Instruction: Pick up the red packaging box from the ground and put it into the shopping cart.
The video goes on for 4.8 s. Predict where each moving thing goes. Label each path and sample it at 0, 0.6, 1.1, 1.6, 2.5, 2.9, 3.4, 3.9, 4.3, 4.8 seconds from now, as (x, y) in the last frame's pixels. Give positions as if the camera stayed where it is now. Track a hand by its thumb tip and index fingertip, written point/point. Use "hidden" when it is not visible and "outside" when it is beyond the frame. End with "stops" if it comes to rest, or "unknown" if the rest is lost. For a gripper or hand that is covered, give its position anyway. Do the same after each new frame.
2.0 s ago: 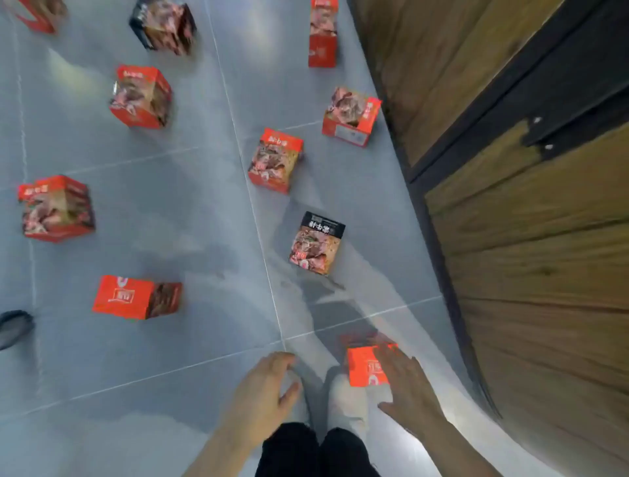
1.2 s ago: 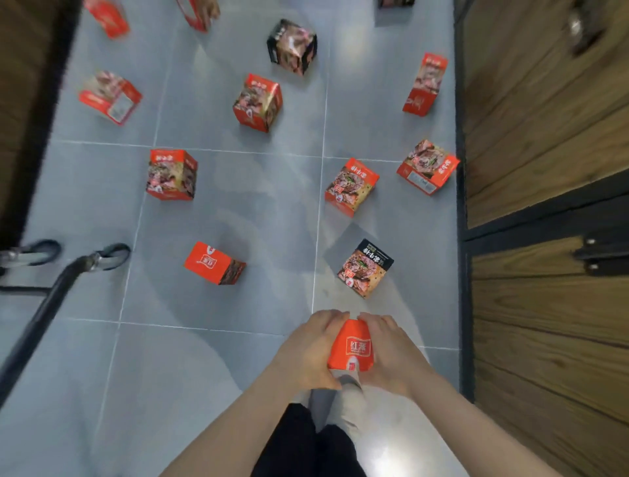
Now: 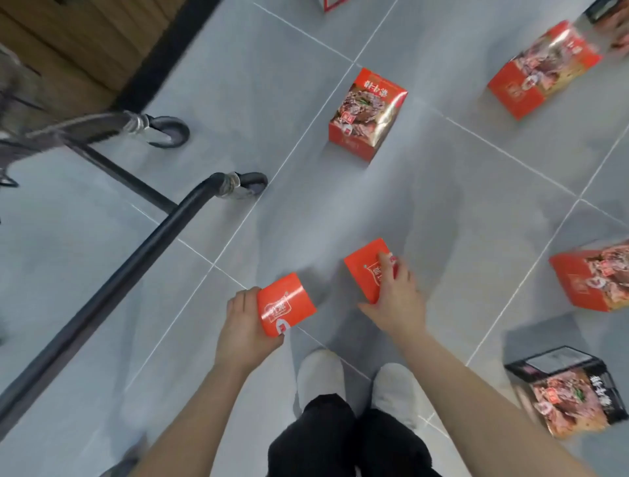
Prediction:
red packaging box: (371, 269) (565, 304) hidden hidden hidden hidden hidden hidden hidden hidden
left hand: (278, 334)/(260, 295) outside/(71, 301) unknown
right hand: (359, 307)/(383, 255) outside/(555, 181) unknown

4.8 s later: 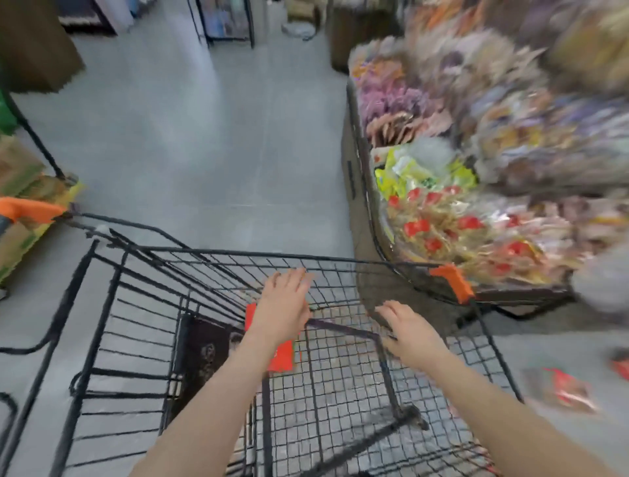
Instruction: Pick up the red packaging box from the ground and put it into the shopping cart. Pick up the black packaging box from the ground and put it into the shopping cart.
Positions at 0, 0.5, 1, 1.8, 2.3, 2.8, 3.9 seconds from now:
left hand: (299, 320)/(304, 283) (531, 464)/(545, 421) outside outside outside outside outside
right hand: (380, 333)/(376, 303) outside unknown

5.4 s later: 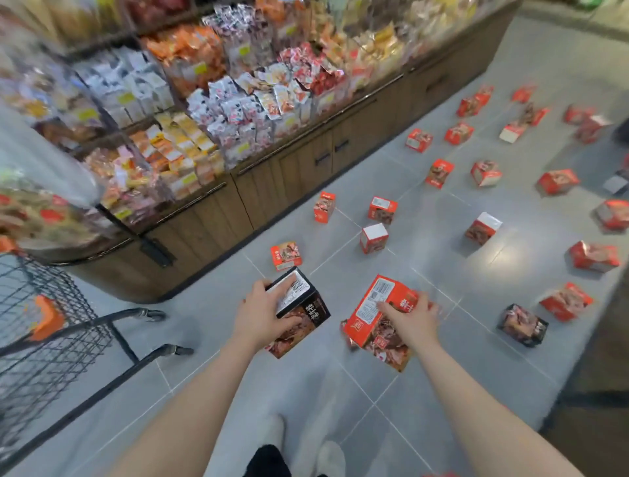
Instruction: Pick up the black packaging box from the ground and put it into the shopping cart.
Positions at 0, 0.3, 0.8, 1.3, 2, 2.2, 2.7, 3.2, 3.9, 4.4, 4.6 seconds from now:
black packaging box: (296, 312) (176, 360) outside outside outside outside outside outside outside outside outside
red packaging box: (384, 322) (308, 303) (97, 344) outside outside outside (18, 361) (36, 360) (28, 360) (12, 372) outside
left hand: (300, 318)/(292, 274) (192, 357)/(169, 308) outside outside outside outside outside outside outside outside outside
right hand: (377, 306)/(407, 295) (285, 302)/(319, 282) outside/(61, 320) outside outside outside outside outside outside outside outside

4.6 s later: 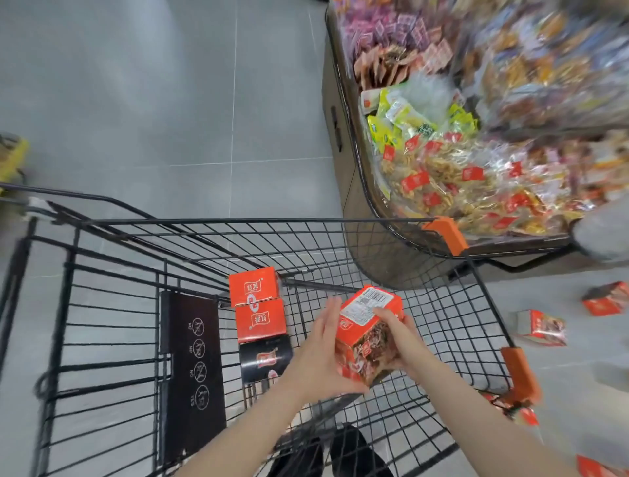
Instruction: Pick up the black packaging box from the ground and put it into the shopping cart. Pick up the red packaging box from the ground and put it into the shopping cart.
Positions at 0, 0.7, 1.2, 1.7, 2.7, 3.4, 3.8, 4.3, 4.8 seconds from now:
red packaging box: (368, 333) (321, 405) (275, 401) (278, 399) hidden hidden hidden hidden hidden
left hand: (369, 384)/(336, 295) (318, 425)/(318, 369) (269, 421)/(270, 367) (283, 416)/(266, 369) outside outside outside outside outside
right hand: (371, 310)/(384, 313) (370, 349)/(378, 340) (331, 364)/(331, 346) (304, 381)/(302, 356) outside outside outside outside outside

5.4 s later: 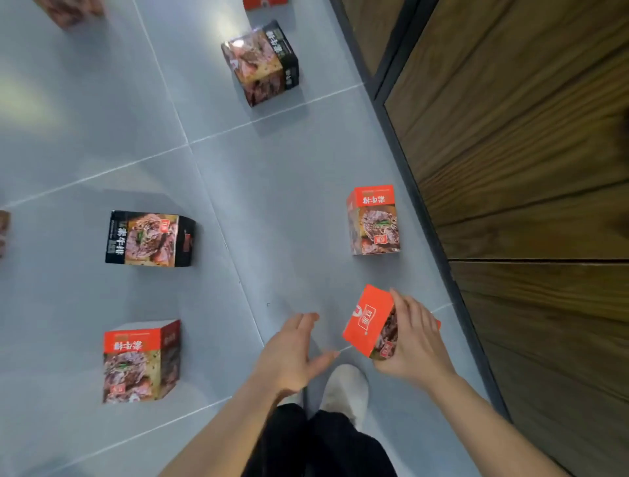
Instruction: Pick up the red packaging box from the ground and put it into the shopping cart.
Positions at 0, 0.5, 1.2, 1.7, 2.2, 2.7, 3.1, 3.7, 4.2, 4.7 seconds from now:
red packaging box: (381, 324) (276, 287) (230, 276) hidden hidden hidden hidden hidden hidden hidden
red packaging box: (374, 220) (374, 220) (354, 213) hidden hidden hidden hidden hidden hidden hidden
left hand: (338, 348)/(318, 309) (284, 317)/(256, 274) (246, 299)/(211, 259) unknown
right hand: (367, 359)/(394, 291) (296, 326)/(318, 238) (347, 241)/(376, 177) unknown

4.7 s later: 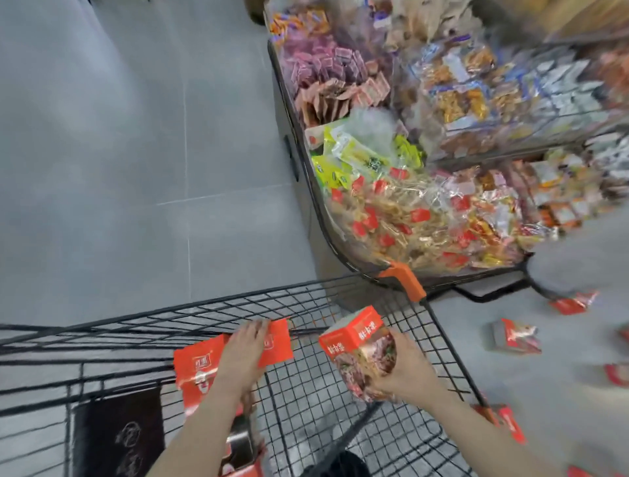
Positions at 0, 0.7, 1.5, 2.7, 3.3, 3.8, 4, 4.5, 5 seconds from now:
red packaging box: (272, 343) (252, 348) (252, 348) (252, 348) hidden hidden hidden hidden hidden
red packaging box: (360, 354) (333, 366) (293, 383) (266, 397) hidden hidden hidden hidden hidden
left hand: (263, 367)/(266, 317) (324, 388)/(313, 308) (283, 429)/(252, 358) (261, 375)/(247, 346) (598, 432)/(580, 376) outside outside outside outside
right hand: (367, 386)/(377, 335) (344, 401)/(339, 333) (316, 422)/(311, 354) (311, 373)/(303, 339) outside outside outside outside outside

